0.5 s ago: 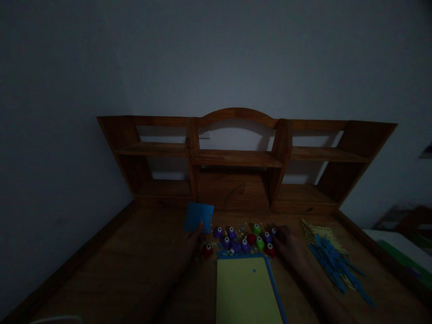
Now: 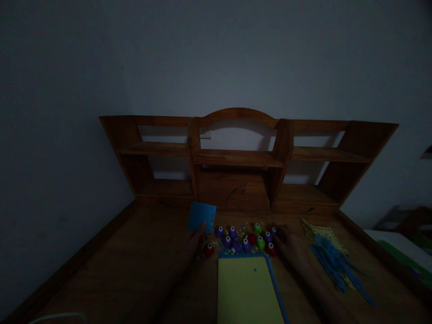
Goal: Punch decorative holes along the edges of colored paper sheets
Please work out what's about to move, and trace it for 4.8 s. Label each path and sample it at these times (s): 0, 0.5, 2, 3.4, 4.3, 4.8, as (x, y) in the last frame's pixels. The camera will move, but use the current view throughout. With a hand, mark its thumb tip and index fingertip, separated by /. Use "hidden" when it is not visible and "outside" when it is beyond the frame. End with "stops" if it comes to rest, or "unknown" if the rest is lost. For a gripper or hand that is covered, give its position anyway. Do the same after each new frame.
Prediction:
small blue paper square: (202, 218) (201, 217) (212, 219) (241, 234) (241, 229) (241, 233)
green craft punch: (261, 242) (261, 242) (271, 228) (250, 246) (253, 247) (253, 249)
left hand: (204, 222)/(205, 243) (204, 224)/(202, 241) (212, 228)/(203, 242) (240, 241)/(237, 250) (242, 245)/(240, 245) (245, 251)/(242, 250)
right hand: (276, 234)/(273, 228) (275, 231)/(270, 226) (271, 231)/(272, 223) (249, 261)/(249, 244) (253, 252)/(250, 243) (255, 252)/(253, 249)

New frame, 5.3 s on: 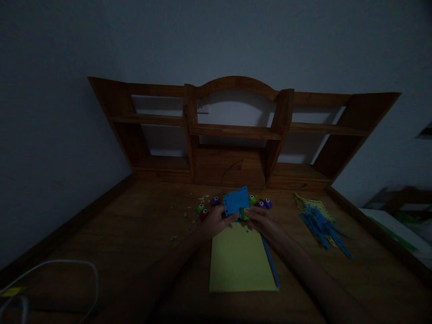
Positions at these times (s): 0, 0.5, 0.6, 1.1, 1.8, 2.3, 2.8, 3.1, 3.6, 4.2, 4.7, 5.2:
small blue paper square: (237, 202) (236, 202) (235, 202) (234, 202) (231, 195) (231, 195) (231, 194) (231, 195) (230, 198) (230, 195) (231, 197) (234, 200)
left hand: (238, 216)/(236, 216) (239, 217)/(237, 216) (240, 217)/(238, 218) (239, 214)/(238, 215) (232, 204)/(230, 214) (234, 204)/(232, 212) (232, 202)/(232, 211) (232, 202)/(232, 212) (235, 207)/(228, 214) stops
right hand: (246, 212)/(244, 214) (246, 212)/(243, 213) (246, 212)/(243, 212) (244, 213)/(242, 212) (240, 218)/(240, 216) (241, 217)/(241, 215) (242, 216)/(241, 213) (245, 213)/(242, 210) (244, 215)/(243, 208) stops

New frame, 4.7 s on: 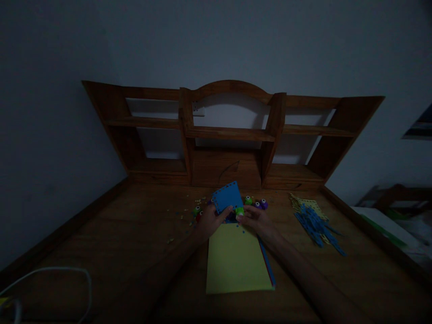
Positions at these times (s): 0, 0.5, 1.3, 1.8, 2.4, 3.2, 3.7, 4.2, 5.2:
green craft punch: (240, 212) (240, 213) (241, 215) (241, 215) (242, 216) (241, 215) (238, 214) (241, 213) (230, 232)
left hand: (230, 208)/(226, 216) (231, 209)/(229, 216) (233, 215)/(232, 217) (233, 217)/(232, 218) (235, 216)/(233, 220) (234, 215)/(233, 220) (230, 208)/(229, 216) (221, 206)/(225, 197) (220, 201)/(215, 205)
right hand: (239, 218)/(237, 210) (239, 217)/(237, 212) (241, 214)/(240, 215) (241, 214)/(240, 215) (241, 215)/(242, 218) (241, 213)/(241, 215) (237, 219)/(237, 215) (240, 214)/(239, 212) (228, 237)/(226, 227)

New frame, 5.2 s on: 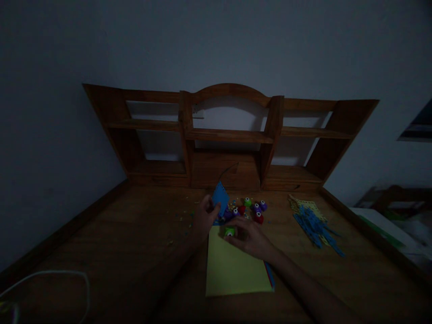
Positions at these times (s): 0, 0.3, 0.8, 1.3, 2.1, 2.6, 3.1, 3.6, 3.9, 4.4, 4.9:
small blue paper square: (220, 199) (224, 196) (222, 193) (218, 191) (220, 193) (221, 193) (223, 192) (222, 192) (223, 193) (229, 199) (232, 201)
red craft punch: (242, 210) (242, 210) (242, 210) (242, 210) (246, 204) (249, 201) (252, 204) (244, 207) (248, 210) (241, 214) (236, 223)
left hand: (220, 202)/(215, 207) (223, 202)/(219, 202) (220, 199)/(220, 205) (222, 202)/(222, 208) (223, 202)/(227, 210) (223, 203)/(227, 211) (223, 203)/(227, 213) (223, 203)/(226, 213) (223, 204)/(226, 215) (223, 201)/(226, 220) (225, 205)/(224, 223)
right hand: (228, 239)/(226, 229) (230, 231)/(226, 222) (255, 209)/(257, 208) (252, 213)/(252, 207) (247, 217)/(240, 210) (251, 206)/(249, 196) (257, 200)/(250, 201) (248, 214)/(246, 202) (247, 212)/(247, 204) (241, 220)/(241, 208) (235, 232)/(232, 226)

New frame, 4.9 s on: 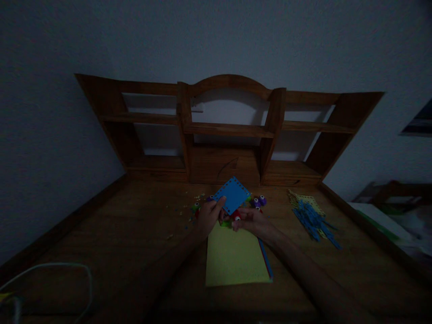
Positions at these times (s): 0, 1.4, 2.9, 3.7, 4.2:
left hand: (224, 199)/(223, 218) (230, 205)/(224, 215) (233, 211)/(230, 221) (234, 212)/(229, 220) (233, 210)/(233, 218)
right hand: (234, 226)/(231, 220) (235, 225)/(232, 221) (236, 219)/(233, 227) (235, 217)/(236, 226) (236, 214)/(236, 223)

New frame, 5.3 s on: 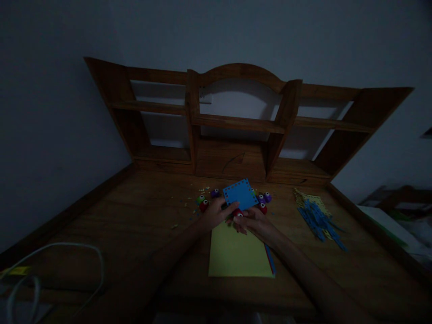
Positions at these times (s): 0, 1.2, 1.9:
right hand: (237, 220)/(236, 224) (237, 216)/(235, 220) (240, 211)/(242, 218)

